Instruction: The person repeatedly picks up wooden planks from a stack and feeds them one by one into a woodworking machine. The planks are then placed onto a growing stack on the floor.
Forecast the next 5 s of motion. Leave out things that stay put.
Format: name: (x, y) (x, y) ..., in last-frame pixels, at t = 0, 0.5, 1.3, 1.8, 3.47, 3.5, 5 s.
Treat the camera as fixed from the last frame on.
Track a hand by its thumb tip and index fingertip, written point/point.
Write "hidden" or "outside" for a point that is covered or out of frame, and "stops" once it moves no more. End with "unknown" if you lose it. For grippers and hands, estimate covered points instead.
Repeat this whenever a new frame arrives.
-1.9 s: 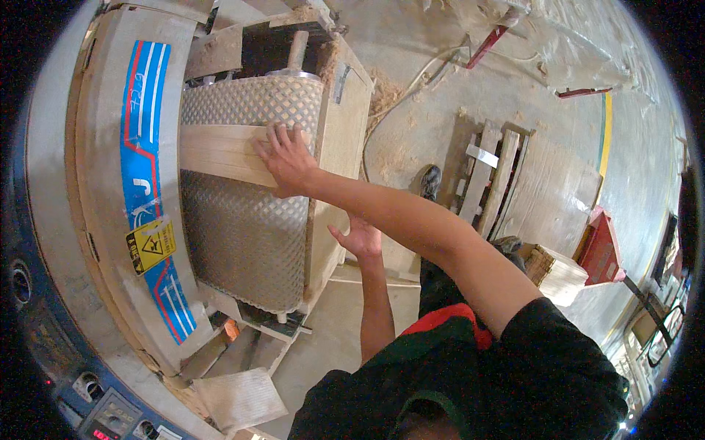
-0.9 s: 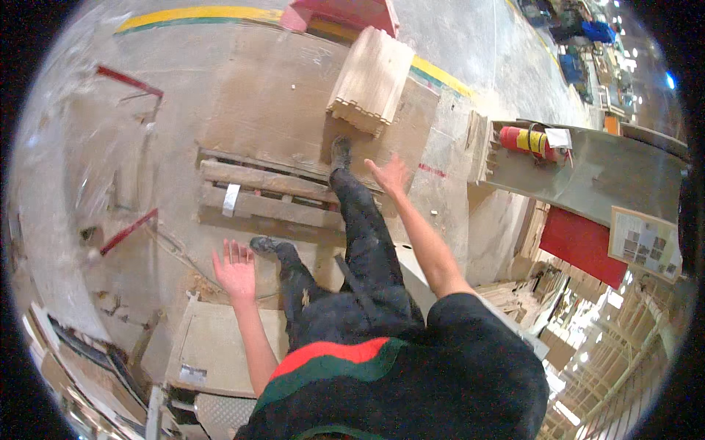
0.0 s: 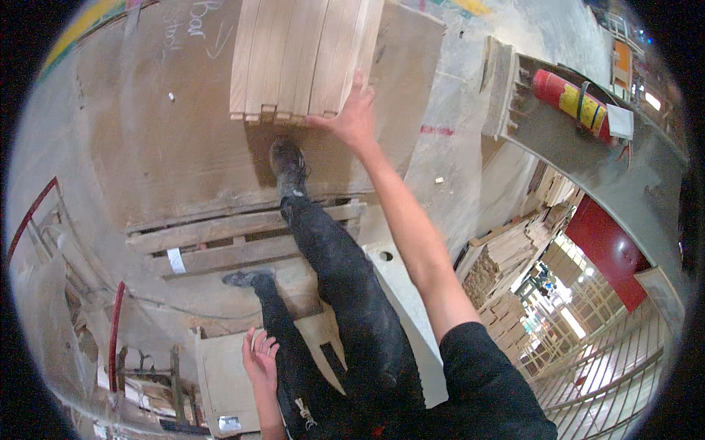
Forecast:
bunch of light wooden planks: (345, 55) (351, 40) (326, 70) (305, 84) hidden hidden outside
left hand: (244, 340)/(252, 329) (253, 340)/(260, 329) (262, 344)/(270, 333) (260, 347)/(267, 336) (218, 408)/(223, 387) (210, 419)/(214, 400) outside/(278, 425)
right hand: (311, 119)/(365, 69) (314, 119)/(362, 71) (291, 115)/(352, 68) (301, 113)/(359, 68) (313, 432)/(293, 405) outside/(280, 427) (293, 439)/outside

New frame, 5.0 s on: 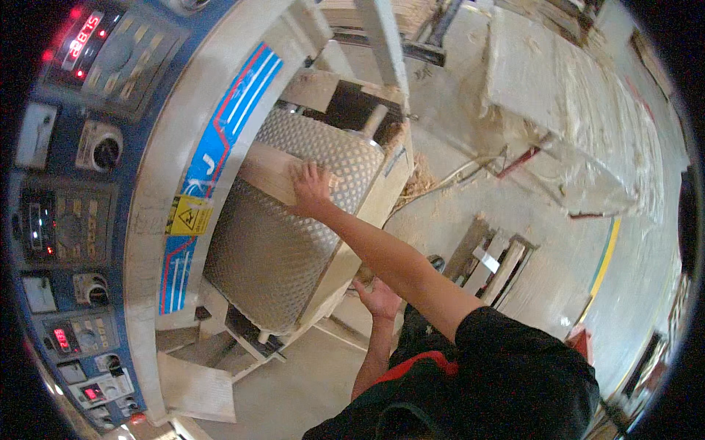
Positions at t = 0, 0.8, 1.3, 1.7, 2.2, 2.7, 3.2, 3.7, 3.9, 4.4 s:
bunch of light wooden planks: hidden hidden (545, 376) (549, 389) (558, 291) (335, 226) (299, 206) (301, 194) (301, 191) (307, 187)
left hand: (352, 280)/(380, 259) (498, 285)/(495, 293) (485, 316)/(473, 317) (496, 331)/(487, 334) (505, 261)/(520, 269) (338, 237)/(357, 213) (350, 250)/(379, 217) (336, 239)/(358, 215) (327, 239)/(347, 219) (322, 269)/(348, 253)
right hand: (290, 211)/(294, 167) (526, 365)/(520, 381) (528, 359)/(521, 380) (526, 380)/(518, 384) (499, 364)/(528, 327) (392, 269)/(388, 216) (359, 252)/(355, 202) (345, 241)/(350, 197) (336, 238)/(339, 195) (313, 229)/(319, 186)

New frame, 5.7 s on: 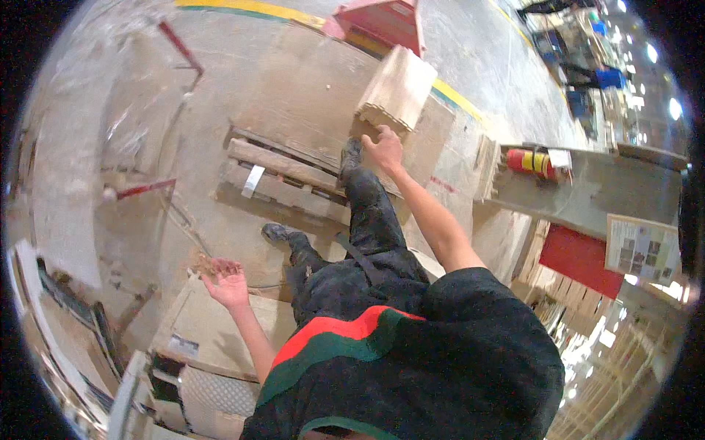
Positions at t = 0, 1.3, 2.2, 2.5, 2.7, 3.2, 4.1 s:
bunch of light wooden planks: hidden (411, 94) (412, 96) (412, 96) (412, 96) (409, 97) (189, 343)
left hand: (202, 275)/(213, 260) (290, 210)/(294, 219) (291, 215)/(295, 222) (296, 214)/(299, 222) (291, 215)/(294, 223) (294, 213)/(297, 220) (223, 315)/(216, 285)
right hand: (362, 139)/(377, 130) (391, 121)/(418, 108) (398, 121)/(422, 106) (396, 117)/(422, 105) (396, 112)/(424, 108) (388, 126)/(416, 120) (286, 287)/(226, 268)

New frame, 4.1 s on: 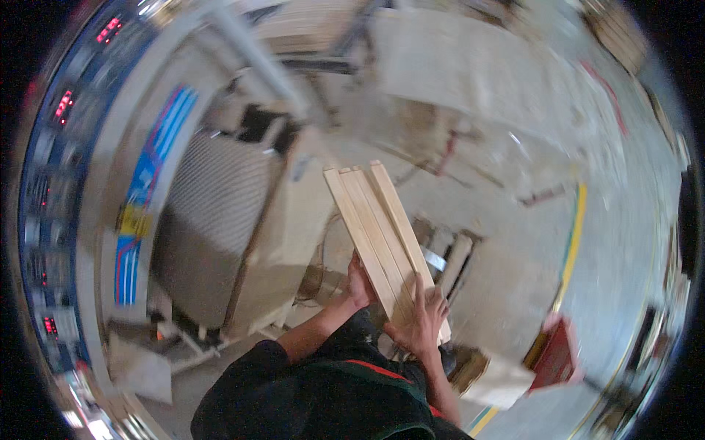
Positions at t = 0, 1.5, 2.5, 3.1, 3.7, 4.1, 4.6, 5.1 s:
bunch of light wooden planks: (381, 244) (181, 197) (219, 222) hidden hidden hidden hidden hidden
bunch of light wooden planks: hidden hidden hidden (497, 372) (495, 375) (501, 376) (483, 379) (336, 241)
left hand: (353, 247)/(383, 244) (232, 230)/(243, 212) (408, 264)/(416, 275) (417, 311)/(405, 310) (416, 324)/(409, 320) (409, 323)/(401, 318) (413, 326)/(408, 326) (308, 241)/(339, 227)
right hand: (389, 327)/(420, 277) (248, 196)/(251, 188) (483, 354)/(483, 361) (480, 356)/(487, 375) (482, 362)/(495, 381) (491, 363)/(491, 386) (462, 392)/(458, 384) (368, 333)/(392, 276)

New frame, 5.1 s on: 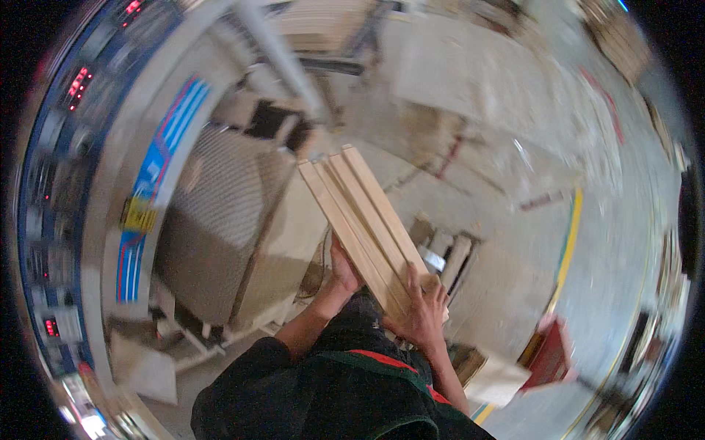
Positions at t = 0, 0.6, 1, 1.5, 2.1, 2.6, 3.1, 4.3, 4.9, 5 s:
bunch of light wooden planks: (365, 231) (243, 205) (249, 204) (240, 197) (222, 189) (222, 190) (217, 190) hidden hidden hidden
left hand: (334, 230)/(363, 219) (254, 231)/(270, 208) (252, 230)/(269, 206) (245, 222)/(261, 203) (239, 238)/(260, 215) (280, 263)/(304, 255) (343, 240)/(354, 248) (445, 322)/(435, 317) (430, 319)/(419, 315) (430, 319)/(418, 314)
right hand: (387, 323)/(414, 268) (287, 248)/(283, 201) (323, 198)/(321, 197) (302, 193)/(303, 192) (268, 195)/(287, 191) (260, 194)/(279, 186) (459, 292)/(471, 302) (463, 373)/(475, 391) (460, 380)/(475, 396) (460, 381)/(475, 397)

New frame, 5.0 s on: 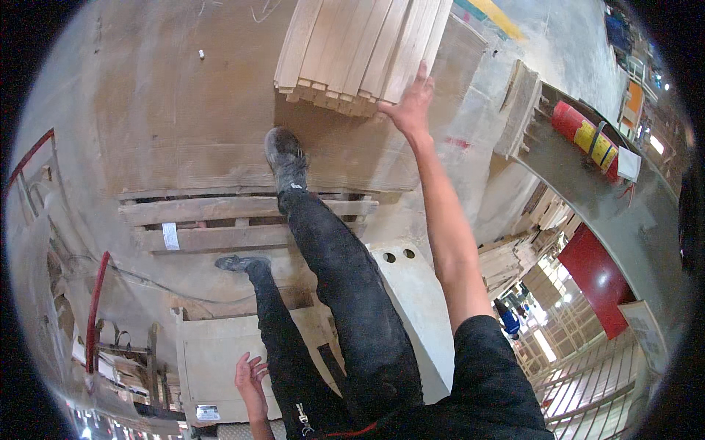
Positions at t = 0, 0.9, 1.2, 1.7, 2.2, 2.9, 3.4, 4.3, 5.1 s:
bunch of light wooden planks: (407, 49) (392, 47) (392, 42) (387, 58) (376, 106) outside outside outside hidden
left hand: (244, 365)/(247, 354) (248, 361)/(252, 351) (254, 361)/(257, 351) (246, 359)/(252, 350) (251, 364)/(252, 353) outside (269, 433)/(253, 430) (248, 401)/(245, 397) (216, 385)/(222, 371)
right hand: (378, 104)/(427, 62) (362, 93)/(423, 59) (365, 79)/(432, 55) (352, 112)/(417, 86) (349, 151)/(411, 127) outside (266, 439)/outside (231, 435)/(202, 437) (304, 125)/(357, 91)

